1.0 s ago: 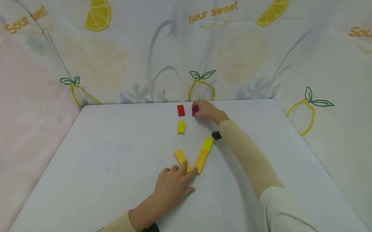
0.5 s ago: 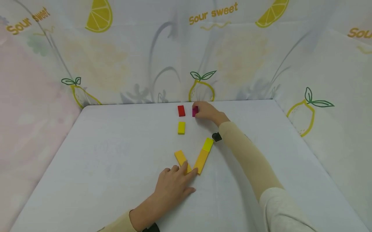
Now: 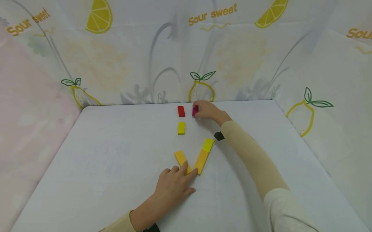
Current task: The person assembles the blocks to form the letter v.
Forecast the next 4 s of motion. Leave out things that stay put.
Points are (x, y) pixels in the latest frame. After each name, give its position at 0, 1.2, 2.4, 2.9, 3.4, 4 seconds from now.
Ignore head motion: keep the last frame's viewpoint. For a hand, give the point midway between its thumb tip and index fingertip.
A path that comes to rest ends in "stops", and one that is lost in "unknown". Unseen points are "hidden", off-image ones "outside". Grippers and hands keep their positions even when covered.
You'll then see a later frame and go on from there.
purple block: (195, 111) (203, 116) (208, 127) (211, 129) stops
right hand: (191, 113) (199, 118) (204, 128) (208, 130) stops

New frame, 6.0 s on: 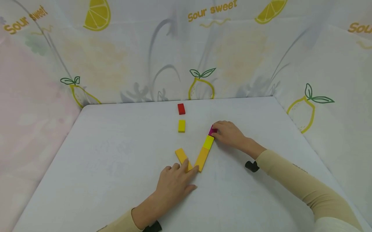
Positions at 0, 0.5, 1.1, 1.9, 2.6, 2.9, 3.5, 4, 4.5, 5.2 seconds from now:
left hand: (194, 178) (194, 178) (194, 178) (194, 178) (193, 178) (192, 174) (188, 161) (180, 149) (175, 143) (173, 133)

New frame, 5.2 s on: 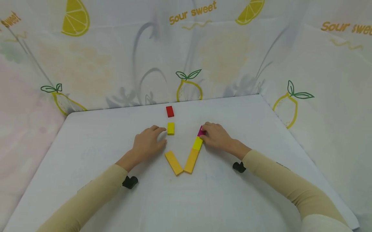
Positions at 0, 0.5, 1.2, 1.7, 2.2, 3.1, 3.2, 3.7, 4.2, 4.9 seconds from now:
short yellow block: (171, 128) (171, 128) (171, 128) (171, 128) (171, 128) (167, 128) (167, 129) (165, 133) (166, 135) (165, 141)
left hand: (162, 136) (165, 131) (166, 131) (167, 130) (166, 131) (162, 131) (162, 132) (161, 137) (161, 139) (160, 145)

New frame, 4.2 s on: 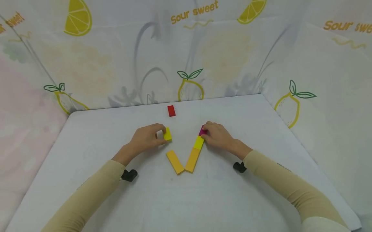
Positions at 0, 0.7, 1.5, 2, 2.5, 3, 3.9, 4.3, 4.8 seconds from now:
short yellow block: (167, 134) (166, 140) (167, 143) (167, 143) (167, 143) stops
left hand: (162, 138) (161, 144) (162, 147) (162, 146) (162, 148) (162, 149) stops

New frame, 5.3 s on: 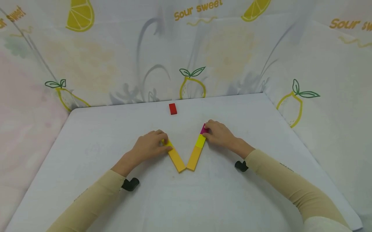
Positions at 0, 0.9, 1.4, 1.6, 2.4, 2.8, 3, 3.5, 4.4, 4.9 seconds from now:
left hand: (165, 148) (162, 132) (161, 128) (161, 127) (165, 120) (166, 115) (167, 113) (168, 110) (171, 110) (171, 112)

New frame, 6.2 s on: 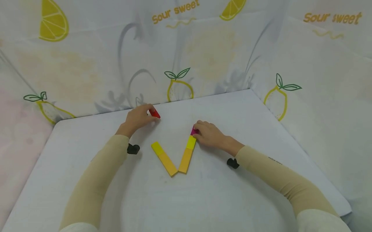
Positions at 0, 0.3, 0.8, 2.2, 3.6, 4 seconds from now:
red block: (155, 113) (154, 115) (154, 119) (149, 129) (149, 135) (149, 136)
left hand: (153, 117) (152, 119) (152, 123) (147, 133) (147, 139) (147, 139)

